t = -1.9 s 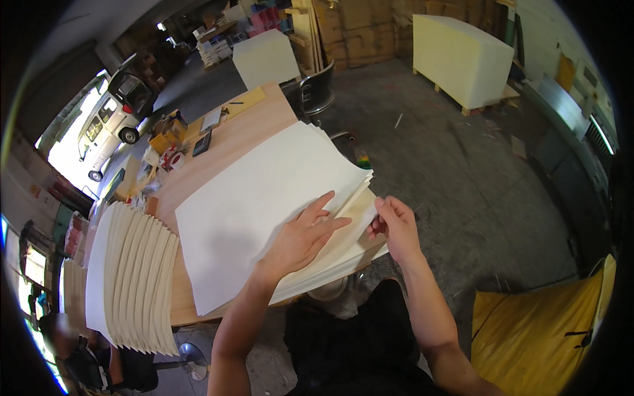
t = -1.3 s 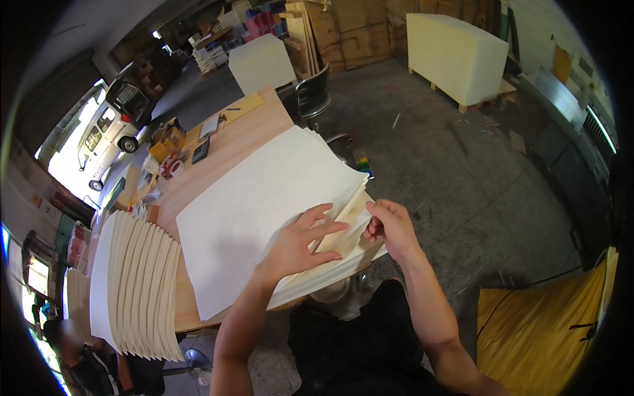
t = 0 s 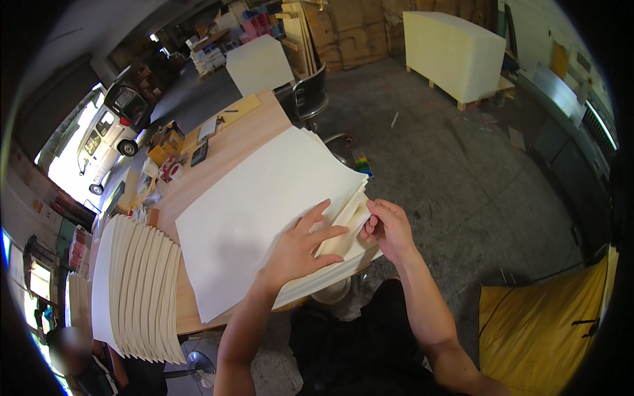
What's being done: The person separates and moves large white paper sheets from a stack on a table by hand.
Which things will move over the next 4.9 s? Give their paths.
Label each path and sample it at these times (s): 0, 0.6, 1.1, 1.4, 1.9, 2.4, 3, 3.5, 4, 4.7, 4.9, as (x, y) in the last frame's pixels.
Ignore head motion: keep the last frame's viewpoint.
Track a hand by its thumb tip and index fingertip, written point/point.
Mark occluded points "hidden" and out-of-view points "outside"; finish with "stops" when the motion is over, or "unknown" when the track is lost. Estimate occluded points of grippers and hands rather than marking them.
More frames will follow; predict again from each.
left hand: (340, 256)/(346, 230) (338, 254)/(347, 231) (340, 259)/(353, 233) (341, 251)/(344, 215) (341, 248)/(338, 213) (329, 241)/(342, 226) (337, 257)/(344, 229) (337, 253)/(345, 233) (329, 244)/(343, 230) (330, 245)/(344, 229) (339, 258)/(347, 232)
right hand: (371, 200)/(376, 219) (369, 202)/(375, 222) (357, 259)/(348, 244) (360, 255)/(348, 243) (382, 232)/(396, 236) (367, 207)/(374, 224) stops

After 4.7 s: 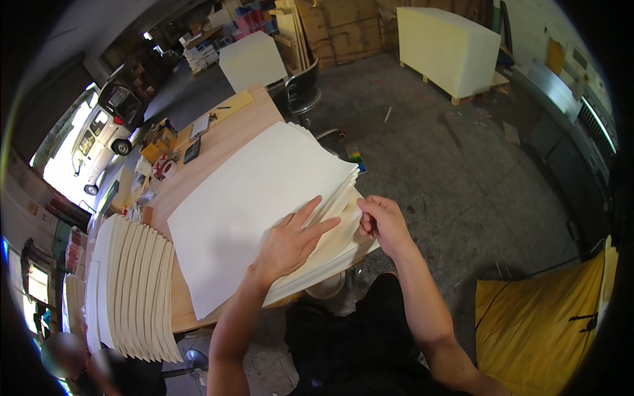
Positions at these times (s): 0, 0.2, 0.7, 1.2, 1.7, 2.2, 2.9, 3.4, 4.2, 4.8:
left hand: (322, 239)/(335, 223) (331, 252)/(339, 226) (330, 253)/(337, 225) (333, 248)/(334, 208) (335, 244)/(332, 205) (324, 234)/(343, 221) (330, 254)/(337, 224) (322, 238)/(339, 224) (324, 243)/(336, 225) (332, 251)/(340, 228)
right hand: (359, 199)/(367, 217) (360, 197)/(368, 215) (348, 254)/(343, 238) (349, 258)/(337, 240) (371, 226)/(387, 230) (359, 203)/(370, 221) (358, 204)/(368, 220) (355, 208)/(364, 226) (360, 206)/(364, 223) (363, 204)/(369, 223)

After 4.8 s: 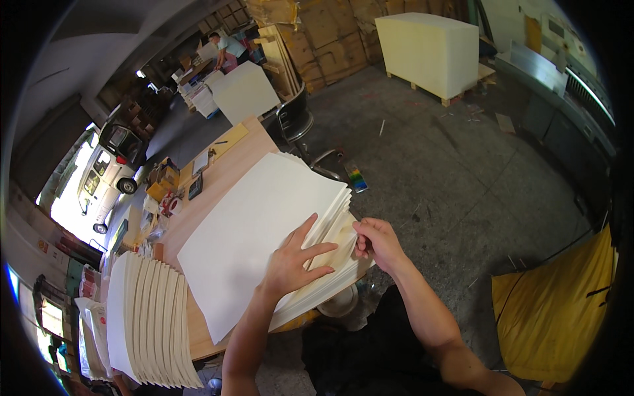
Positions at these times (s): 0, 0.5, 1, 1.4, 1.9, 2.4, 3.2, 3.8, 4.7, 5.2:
fanned bunch of large white paper sheets: (262, 238) (261, 236) (251, 240) (230, 255) (222, 273) (230, 272) (226, 271) (132, 307) (119, 323) (111, 315)
left hand: (331, 269)/(335, 247) (330, 268)/(335, 248) (329, 273)/(334, 252) (335, 273)/(334, 236) (324, 263)/(314, 237) (227, 319)/(236, 299) (210, 297)/(217, 288) (147, 350)/(143, 334) (122, 354)/(124, 350) (136, 362)/(136, 356)
right hand: (356, 222)/(363, 238) (354, 220)/(362, 236) (349, 263)/(353, 255) (346, 275)/(342, 255) (333, 232)/(318, 235) (336, 221)/(332, 216) (340, 228)/(334, 228) (212, 223)/(216, 221) (139, 250)/(140, 257) (230, 237)/(232, 236)

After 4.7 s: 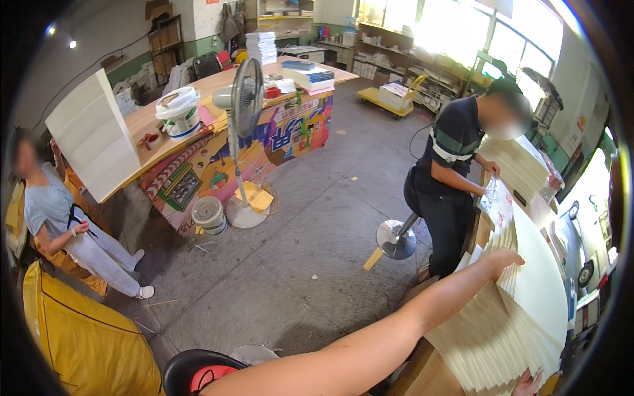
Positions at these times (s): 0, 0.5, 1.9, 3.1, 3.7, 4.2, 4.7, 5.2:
fanned bunch of large white paper sheets: (535, 287) (549, 287) stops
left hand: (517, 257)/(516, 257) (499, 280)/(502, 281) unknown

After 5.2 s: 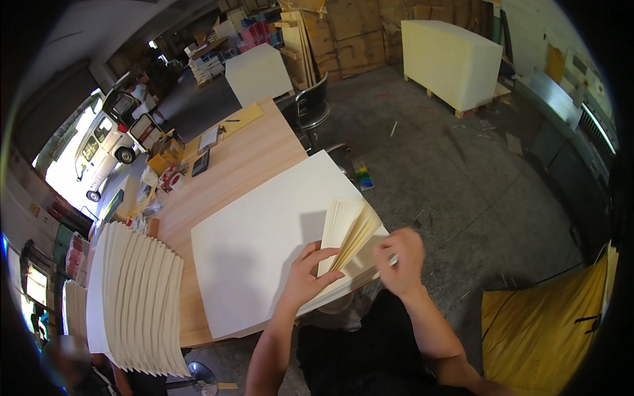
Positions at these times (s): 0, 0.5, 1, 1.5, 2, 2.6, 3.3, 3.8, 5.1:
left hand: (343, 276)/(338, 251) (349, 265)/(348, 241) (336, 256)/(346, 243) (352, 276)/(347, 250) (340, 259)/(345, 242) (348, 265)/(346, 246) (347, 265)/(346, 248) (348, 270)/(346, 248) (342, 257)/(353, 245)
right hand: (374, 250)/(384, 245) (363, 270)/(358, 260) (366, 233)/(383, 242) (374, 218)/(381, 238) (367, 227)/(378, 244) (373, 221)/(380, 241) (373, 219)/(380, 238) (375, 254)/(383, 250) (377, 222)/(387, 239)

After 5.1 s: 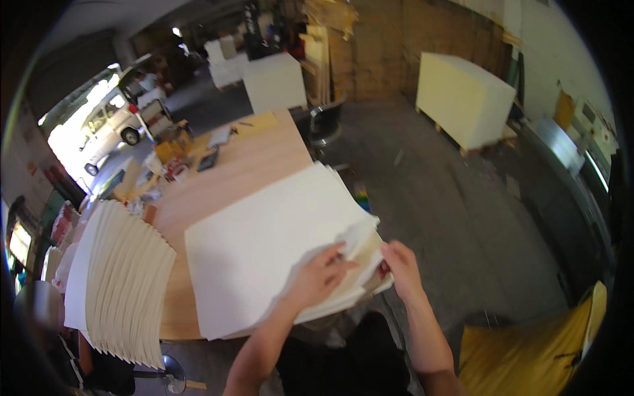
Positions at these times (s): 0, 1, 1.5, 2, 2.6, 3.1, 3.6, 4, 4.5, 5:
left hand: (342, 275)/(355, 265) (346, 283)/(355, 270) (347, 280)/(354, 262) (350, 290)/(355, 267) (353, 289)/(360, 270) (353, 294)/(364, 272) (359, 283)/(362, 256) (356, 285)/(357, 256) (348, 278)/(365, 260) (352, 292)/(357, 270)
right hand: (381, 246)/(387, 263) (376, 247)/(380, 263) (377, 250)/(381, 267) (380, 246)/(384, 264) (382, 243)/(385, 260) (360, 301)/(356, 282) (362, 292)/(361, 279) (383, 278)/(387, 270) (378, 256)/(388, 269) (383, 241)/(387, 260)

